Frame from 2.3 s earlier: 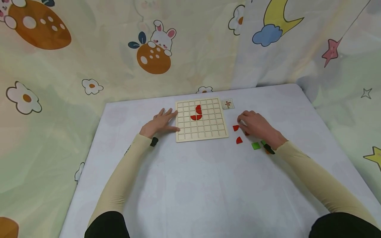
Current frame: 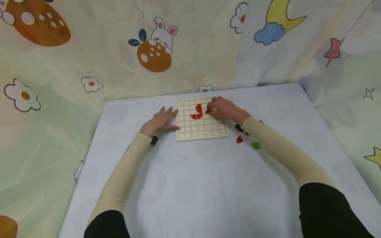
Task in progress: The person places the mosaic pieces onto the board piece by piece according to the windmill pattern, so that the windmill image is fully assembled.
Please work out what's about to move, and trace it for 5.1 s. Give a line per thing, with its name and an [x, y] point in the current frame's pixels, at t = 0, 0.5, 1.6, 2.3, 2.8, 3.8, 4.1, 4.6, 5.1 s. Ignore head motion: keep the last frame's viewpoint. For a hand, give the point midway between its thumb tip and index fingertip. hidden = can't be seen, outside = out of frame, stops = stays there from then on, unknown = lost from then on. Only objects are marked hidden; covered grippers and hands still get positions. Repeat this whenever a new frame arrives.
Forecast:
right hand: [210, 113] [210, 111] [207, 111] [211, 112] [217, 114] [234, 118] [243, 119] [257, 122] [262, 124]

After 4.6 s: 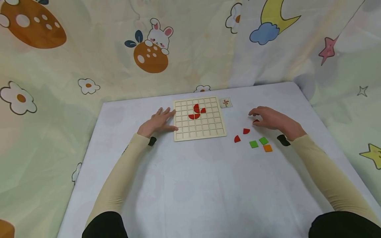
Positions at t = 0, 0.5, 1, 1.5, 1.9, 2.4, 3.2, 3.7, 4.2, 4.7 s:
red quarter-circle mosaic piece: [256, 121] [256, 121] [256, 120] [253, 120] [252, 120] [252, 120] [250, 119] [247, 116] [240, 113] [229, 111]
right hand: [254, 121] [259, 124] [260, 123] [256, 123] [255, 122] [254, 123] [253, 122] [249, 119] [243, 116] [230, 114]

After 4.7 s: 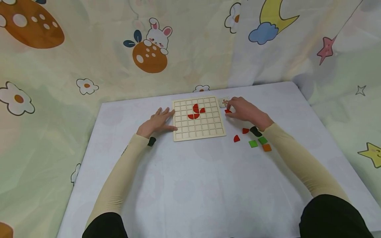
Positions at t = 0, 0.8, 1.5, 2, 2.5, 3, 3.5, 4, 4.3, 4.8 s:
red quarter-circle mosaic piece: [228, 111] [212, 111] [210, 109] stops
right hand: [229, 114] [213, 112] [212, 111] [211, 110] [211, 111] [213, 110] [220, 114] [228, 116] [232, 118] [239, 120]

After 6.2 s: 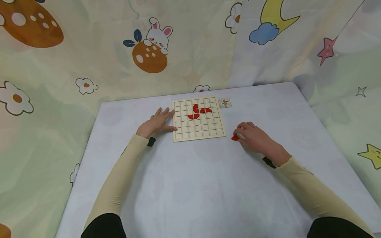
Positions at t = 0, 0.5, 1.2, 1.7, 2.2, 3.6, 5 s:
red quarter-circle mosaic piece: [235, 138] [234, 138] [232, 138] [232, 136] [232, 136] [207, 118] [202, 115]
right hand: [240, 138] [238, 139] [235, 140] [235, 138] [234, 138] [208, 119] [204, 116]

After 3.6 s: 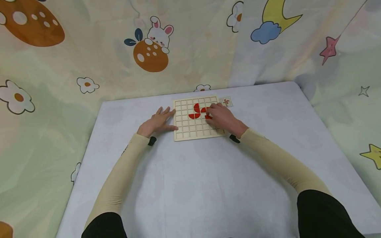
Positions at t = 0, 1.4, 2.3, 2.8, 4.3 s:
red quarter-circle mosaic piece: hidden [248, 131] [248, 131] [248, 131] [240, 128]
right hand: [209, 119] [205, 115] [225, 120] [248, 130] [241, 131]

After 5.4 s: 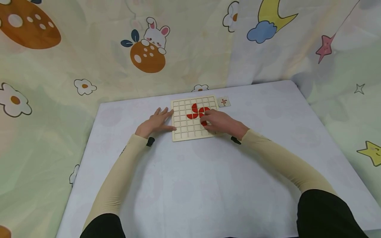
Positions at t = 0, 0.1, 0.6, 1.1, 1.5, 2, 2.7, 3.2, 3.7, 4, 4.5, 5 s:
green square mosaic piece: [252, 143] [252, 143] [252, 143] [252, 143] [252, 143] [252, 143] [252, 143] [250, 141] [239, 134] [229, 131] [212, 126] [201, 122]
right hand: [204, 126] [203, 125] [204, 123] [202, 122] [205, 122] [231, 124] [256, 143] [254, 143] [242, 136] [231, 133] [214, 128] [202, 123]

